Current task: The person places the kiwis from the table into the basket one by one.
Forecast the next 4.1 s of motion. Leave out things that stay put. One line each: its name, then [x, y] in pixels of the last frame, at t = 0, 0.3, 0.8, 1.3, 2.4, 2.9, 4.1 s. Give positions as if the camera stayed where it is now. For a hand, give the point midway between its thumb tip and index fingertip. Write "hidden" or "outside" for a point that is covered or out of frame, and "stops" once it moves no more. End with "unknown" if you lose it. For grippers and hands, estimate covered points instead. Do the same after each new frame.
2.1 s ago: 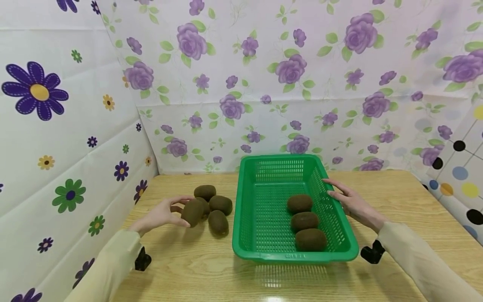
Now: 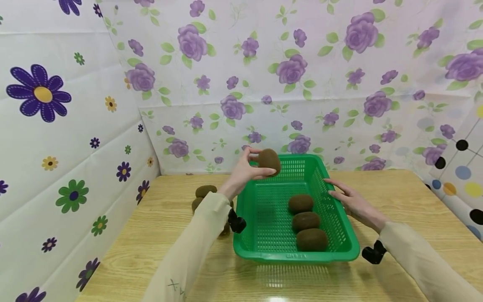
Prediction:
brown kiwi: [269, 162] [277, 173] [286, 200] [285, 221] [281, 237] stops
left hand: [264, 160] [272, 171] [282, 197] [283, 218] [280, 230] [280, 213] [221, 175]

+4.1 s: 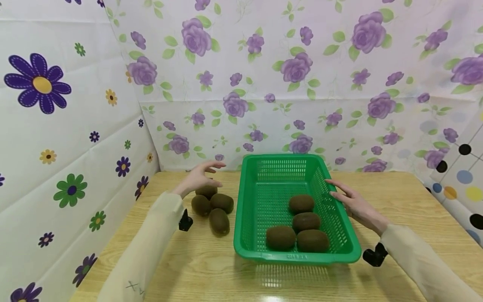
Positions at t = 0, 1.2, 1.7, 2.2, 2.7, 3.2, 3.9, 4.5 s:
brown kiwi: [202, 206] [201, 204] [201, 204] [201, 204] [198, 202] [197, 195] [214, 186] [239, 184]
left hand: [222, 174] [198, 197] [199, 201] [200, 201] [195, 198] [194, 191] [211, 182] [238, 181]

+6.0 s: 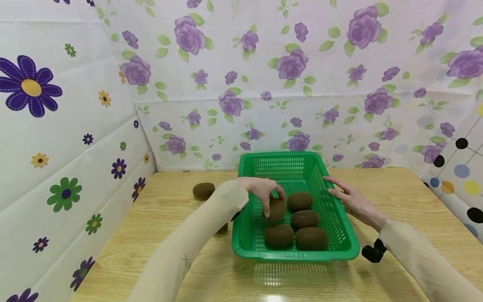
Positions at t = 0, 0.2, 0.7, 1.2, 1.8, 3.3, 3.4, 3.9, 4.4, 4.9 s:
brown kiwi: [223, 228] [223, 228] [223, 228] [223, 228] [223, 228] [223, 228] [223, 228] [223, 228] [223, 228] [214, 223]
left hand: [275, 205] [274, 206] [276, 211] [278, 213] [281, 207] [208, 191] [207, 193] [208, 203] [211, 212] [215, 216]

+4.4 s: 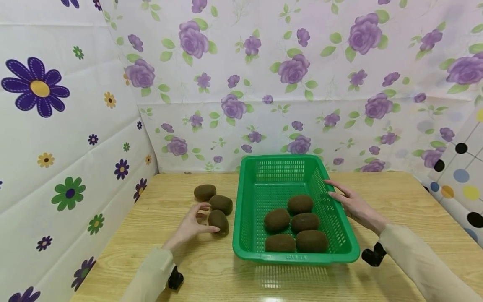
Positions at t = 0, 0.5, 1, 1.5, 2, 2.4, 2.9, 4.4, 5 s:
brown kiwi: [218, 222] [218, 221] [215, 218] [212, 209] [214, 191] [223, 175] [244, 160] [286, 171] [285, 180]
left hand: [212, 214] [216, 217] [213, 214] [209, 205] [211, 187] [220, 172] [241, 157] [283, 168] [282, 178]

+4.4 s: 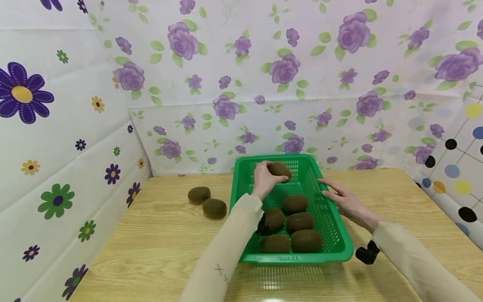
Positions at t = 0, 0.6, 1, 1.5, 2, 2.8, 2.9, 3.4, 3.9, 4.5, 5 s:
brown kiwi: [278, 172] [278, 181] [277, 187] [281, 189] [287, 192] stops
left hand: [277, 169] [276, 178] [275, 183] [278, 186] [281, 188] [280, 177] [280, 174] [264, 158] [231, 158] [202, 166] [195, 176]

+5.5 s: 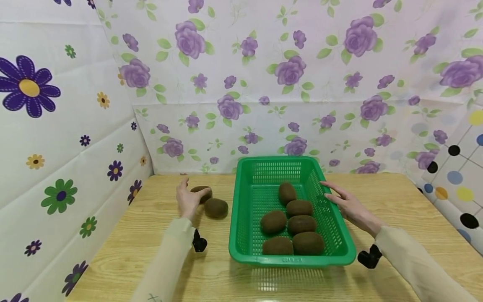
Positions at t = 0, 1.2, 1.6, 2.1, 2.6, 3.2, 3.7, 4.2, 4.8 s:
brown kiwi: [201, 194] [200, 194] [199, 193] [195, 190] [200, 186] [208, 179] [216, 177] [226, 169] [251, 162]
left hand: [198, 182] [199, 189] [198, 189] [194, 186] [199, 182] [206, 175] [213, 172] [224, 165] [248, 158]

